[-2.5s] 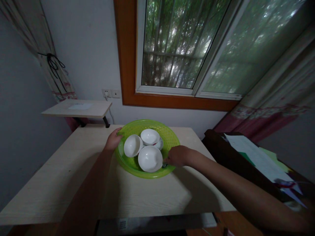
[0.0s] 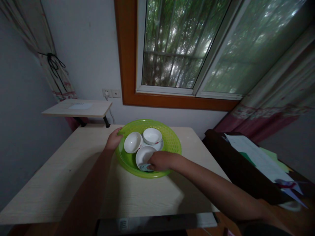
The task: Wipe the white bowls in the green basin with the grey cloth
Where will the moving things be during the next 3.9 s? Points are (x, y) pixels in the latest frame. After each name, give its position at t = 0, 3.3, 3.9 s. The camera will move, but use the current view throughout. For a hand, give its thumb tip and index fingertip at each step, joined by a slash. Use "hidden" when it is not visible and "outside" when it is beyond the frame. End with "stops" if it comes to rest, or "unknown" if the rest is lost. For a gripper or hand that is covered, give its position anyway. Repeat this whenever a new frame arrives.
grey cloth: (146, 167) (136, 127) (142, 127)
white bowl: (146, 157) (163, 153) (163, 153)
left hand: (124, 135)/(123, 128) (133, 125)/(134, 128) (133, 125)/(135, 128)
right hand: (149, 169)/(152, 167) (136, 120)/(130, 124) (147, 115)/(140, 117)

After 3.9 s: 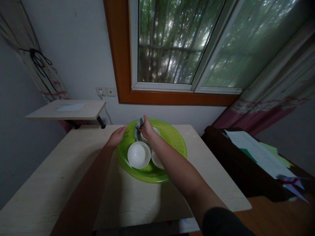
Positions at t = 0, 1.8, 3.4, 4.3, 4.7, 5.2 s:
grey cloth: (138, 127) (133, 124) (146, 124) (149, 124) (142, 124) (147, 125)
right hand: (143, 115)/(136, 117) (135, 132)/(131, 124) (144, 128)/(147, 126) (148, 126)/(152, 127) (141, 129)/(144, 125) (144, 129)/(150, 126)

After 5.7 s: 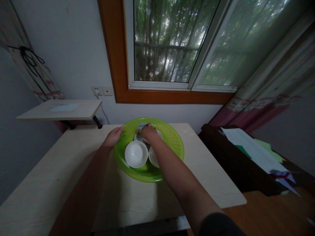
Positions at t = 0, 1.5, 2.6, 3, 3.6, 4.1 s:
grey cloth: (142, 126) (130, 131) (120, 139) (121, 150) (121, 142) (122, 136)
left hand: (125, 126)/(127, 129) (126, 131)/(127, 130) (117, 121)/(127, 129) unknown
right hand: (138, 129)/(145, 127) (134, 133)/(134, 131) (124, 140)/(120, 140) (123, 146)/(121, 148) (124, 141)/(123, 143) (124, 140)/(123, 139)

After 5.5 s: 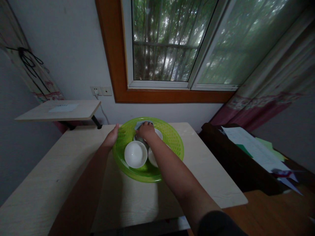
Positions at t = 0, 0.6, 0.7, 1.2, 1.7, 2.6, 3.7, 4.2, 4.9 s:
grey cloth: (140, 125) (140, 124) (141, 124) (138, 125) (123, 129) (132, 126) (122, 133) (143, 121) (144, 120)
right hand: (136, 130)/(142, 126) (135, 132)/(141, 126) (136, 132)/(142, 126) (136, 131)/(139, 125) (126, 135)/(123, 126) (138, 127)/(135, 119) (127, 132)/(122, 129) (136, 127)/(138, 122) (137, 125)/(141, 123)

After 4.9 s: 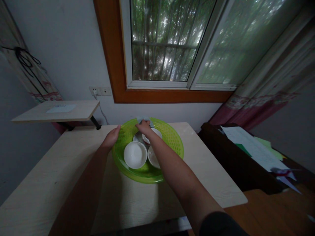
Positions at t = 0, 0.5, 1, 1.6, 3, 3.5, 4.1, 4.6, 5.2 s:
grey cloth: (143, 121) (126, 125) (118, 144) (121, 140) (121, 140) (124, 143) stops
white bowl: (135, 155) (135, 155) (135, 155) (135, 155) hidden (141, 133) (149, 133) (151, 134) (150, 136)
right hand: (136, 125)/(140, 123) (128, 133)/(125, 129) (125, 144)/(119, 146) (123, 140)/(120, 139) unknown

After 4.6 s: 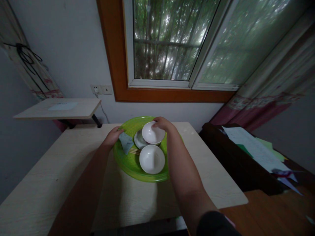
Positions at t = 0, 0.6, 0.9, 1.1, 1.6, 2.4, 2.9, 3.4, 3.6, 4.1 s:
white bowl: (152, 159) (152, 159) (152, 159) (152, 159) (149, 160) (136, 147) (133, 134) (133, 131) (133, 131) (132, 134)
right hand: (154, 127)/(152, 125) (154, 128)/(151, 126) (148, 127)/(145, 125) (141, 135)/(138, 135) (145, 151)/(140, 150) (134, 137)/(130, 136) (135, 124)/(132, 122) (140, 123)/(138, 123) (141, 123)/(139, 123) (142, 126)/(138, 124)

